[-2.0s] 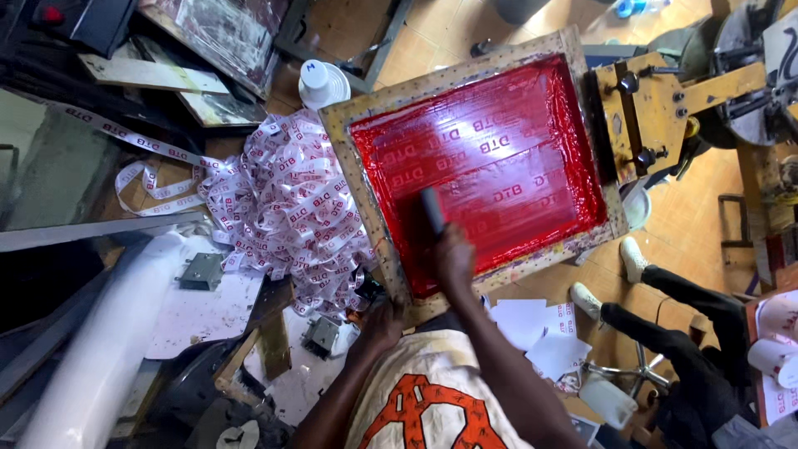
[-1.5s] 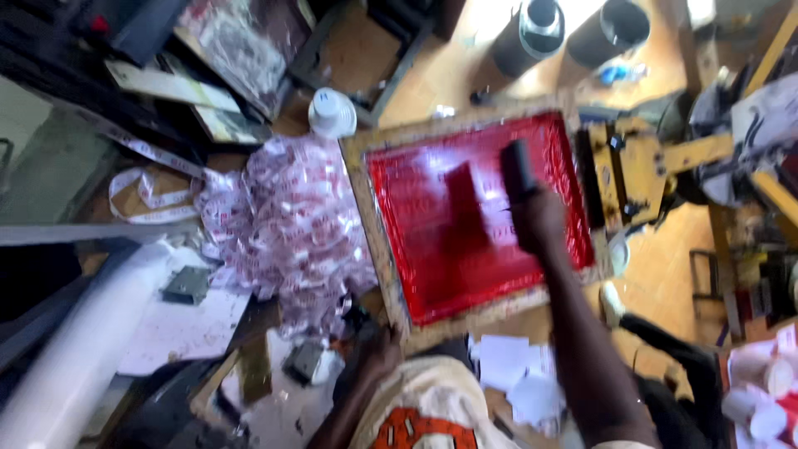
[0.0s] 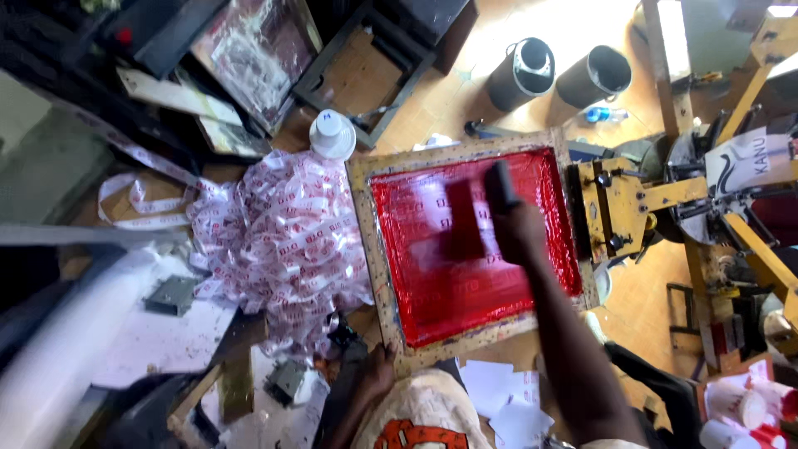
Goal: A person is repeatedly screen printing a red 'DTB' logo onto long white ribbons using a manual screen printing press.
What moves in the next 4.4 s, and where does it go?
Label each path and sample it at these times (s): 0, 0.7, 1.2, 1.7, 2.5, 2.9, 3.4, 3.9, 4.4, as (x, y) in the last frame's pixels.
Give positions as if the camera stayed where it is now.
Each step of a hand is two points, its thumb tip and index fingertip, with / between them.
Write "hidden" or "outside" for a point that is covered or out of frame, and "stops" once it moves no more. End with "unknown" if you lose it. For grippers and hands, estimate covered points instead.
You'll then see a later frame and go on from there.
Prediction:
wooden printing screen with red ink: (474, 246) (477, 238) (475, 242) (476, 242) (475, 237) (491, 238) (644, 252) (647, 234) (692, 96)
black squeegee: (501, 197) (515, 178) (382, 214) (505, 196) (626, 189) (734, 195) stops
white ribbon with red DTB logos: hidden hidden hidden hidden hidden hidden (560, 347) (560, 347) (532, 282)
left hand: (393, 343)/(392, 357) (392, 339)/(392, 349) (392, 339)/(393, 350) (394, 339)/(390, 347) (384, 338)/(378, 342) (394, 343)/(387, 356) (438, 422)/(439, 433) (410, 322)/(413, 328) (402, 311)/(399, 314)
right hand: (500, 219)/(499, 222) (513, 204)/(516, 198) (398, 231)/(402, 230) (491, 200)/(507, 204) (583, 222)/(595, 209) (493, 335)/(490, 335) outside (646, 394)/(679, 384) (573, 271)/(574, 277)

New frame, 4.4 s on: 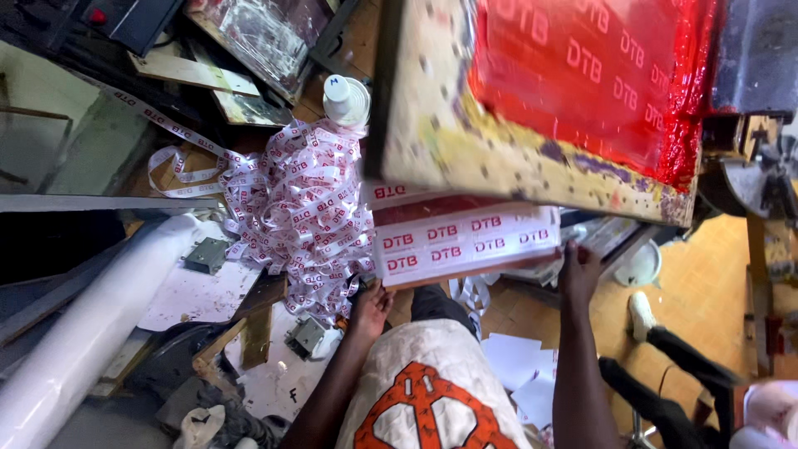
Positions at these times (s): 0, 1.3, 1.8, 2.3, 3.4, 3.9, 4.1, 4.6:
white ribbon with red DTB logos: (466, 253) (437, 261) (422, 257) (422, 256) (440, 253) (461, 246) stops
left hand: (380, 278)/(380, 280) (267, 283)/(264, 279) (211, 290)/(208, 295) (195, 292)/(195, 294) (280, 259)/(270, 257) (371, 250)/(371, 249) (355, 239)/(373, 248) (371, 249)/(372, 249)
right hand: (573, 242)/(575, 249) (603, 244)/(605, 248) (550, 229)/(554, 234) (551, 226)/(554, 230) (524, 240)/(542, 234) (563, 223)/(561, 221) (561, 208)/(538, 213) (564, 205)/(551, 202)

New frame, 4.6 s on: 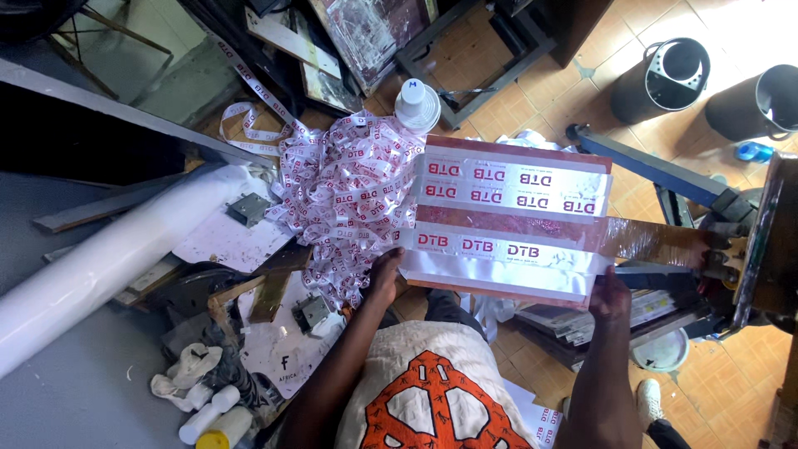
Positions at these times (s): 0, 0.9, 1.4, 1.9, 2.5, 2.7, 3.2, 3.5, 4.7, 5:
white ribbon with red DTB logos: (499, 248) (470, 252) (464, 242) (469, 246) (466, 243) (487, 248) (487, 255) (501, 250) (524, 198) (524, 198)
white ribbon with red DTB logos: (509, 198) (509, 198) (509, 198) (509, 198) (509, 198) (509, 198) (509, 198) (509, 198) (489, 213) (470, 210)
left hand: (407, 247)/(407, 248) (311, 242)/(312, 242) (278, 230)/(286, 230) (279, 229)/(287, 230) (297, 230)/(294, 227) (363, 233)/(353, 223) (417, 228)/(414, 222) (417, 202)/(416, 206) (295, 201)/(303, 204) (262, 202)/(271, 203)
right hand: (610, 263)/(597, 257) (632, 285)/(635, 285) (594, 261)/(601, 267) (590, 263)/(598, 272) (588, 261)/(597, 274) (573, 255)/(601, 265) (562, 272)/(565, 272) (559, 252)/(558, 250) (669, 240)/(667, 239) (615, 227)/(631, 229)

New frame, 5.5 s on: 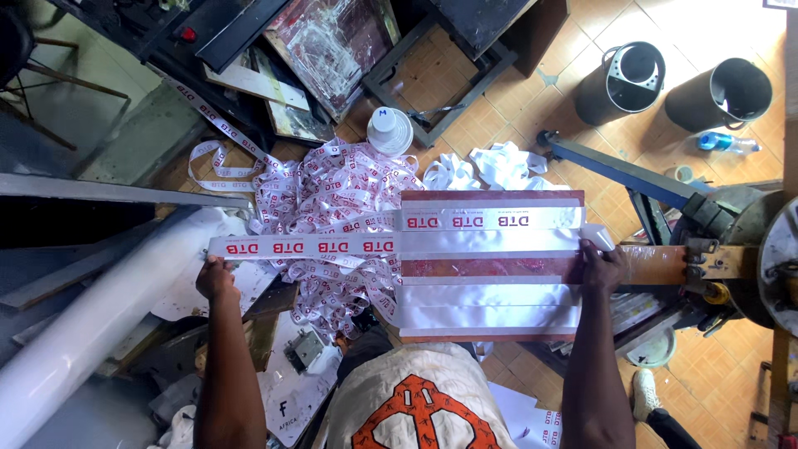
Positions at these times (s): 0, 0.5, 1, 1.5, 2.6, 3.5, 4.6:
white ribbon with red DTB logos: (446, 244) (447, 245) (450, 248) (484, 247) (483, 251) stops
white ribbon with red DTB logos: (490, 220) (490, 220) (490, 220) (490, 220) (490, 220) (484, 236) (460, 233)
left hand: (215, 260)/(224, 257) (215, 257)/(224, 255) (231, 256)/(233, 260) (443, 288)/(446, 261) (382, 224)/(391, 235) (428, 244)/(426, 249) (262, 249)/(270, 248)
right hand: (582, 240)/(595, 242) (580, 241)/(596, 243) (584, 242)/(601, 246) (474, 273)/(483, 260) (523, 277)/(523, 277) (549, 247)/(505, 245) (560, 229)/(573, 231)

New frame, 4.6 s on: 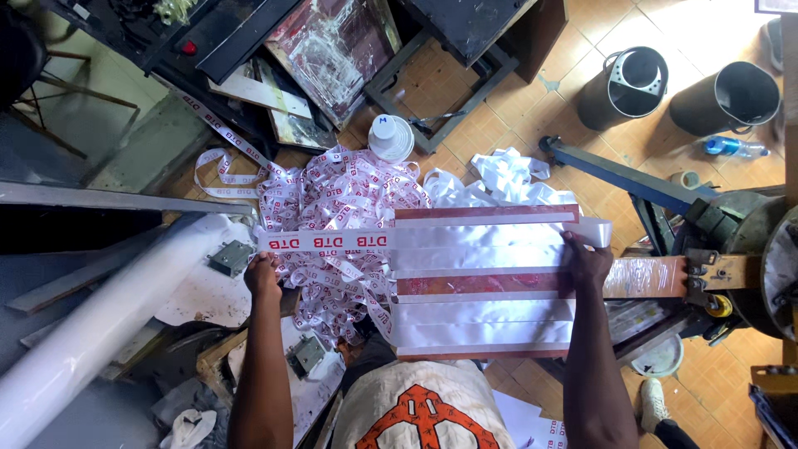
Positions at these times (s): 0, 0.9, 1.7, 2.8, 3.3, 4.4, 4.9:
wooden printing screen with red ink: hidden hidden hidden outside outside (582, 353) (508, 289)
white ribbon with red DTB logos: (459, 237) (473, 233) (488, 236) (488, 236) (488, 236) hidden hidden
left hand: (265, 252)/(272, 251) (359, 244)/(356, 243) (449, 272)/(435, 242) (621, 342)/(629, 317) (462, 398)/(458, 395) outside (381, 369)/(384, 374)
right hand: (560, 233)/(574, 235) (560, 232)/(594, 238) (521, 288)/(530, 273) (597, 329)/(606, 312) outside outside (413, 444)/outside

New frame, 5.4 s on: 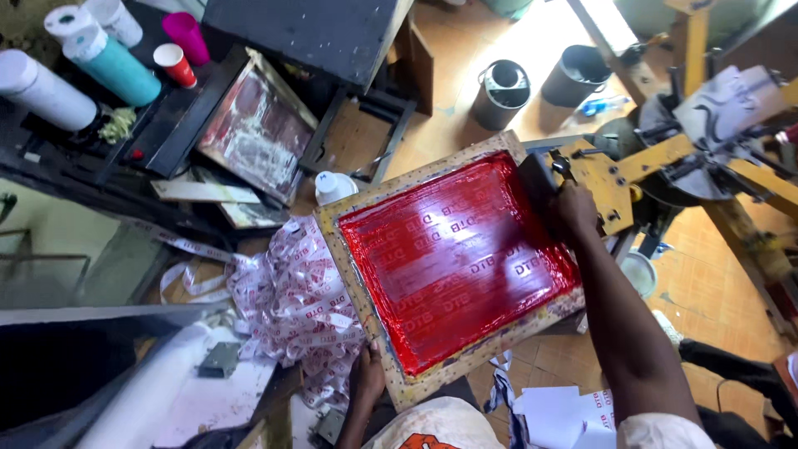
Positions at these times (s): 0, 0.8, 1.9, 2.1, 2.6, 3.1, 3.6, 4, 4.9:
wooden printing screen with red ink: (454, 259) (450, 253) (461, 249) (461, 253) (465, 257) (469, 251) (470, 254) (466, 259) (478, 249)
black squeegee: (544, 190) (528, 227) (471, 204) (508, 171) (505, 171) (370, 221) (446, 186) (515, 174) (365, 229)
left hand: (373, 342)/(377, 349) (382, 355)/(386, 363) (390, 360)/(386, 352) (381, 350)/(388, 364) (395, 368)/(394, 363) (398, 365)/(395, 361) (390, 354)/(397, 366) (384, 352)/(391, 369) (404, 366)/(396, 356)
right hand: (546, 199)/(560, 193) (538, 246)/(544, 238) (476, 230)/(483, 228) (507, 193)/(518, 191) (505, 192)/(512, 188) (390, 247)/(395, 241) (437, 204)/(452, 209) (517, 189)/(521, 184) (383, 254)/(390, 245)

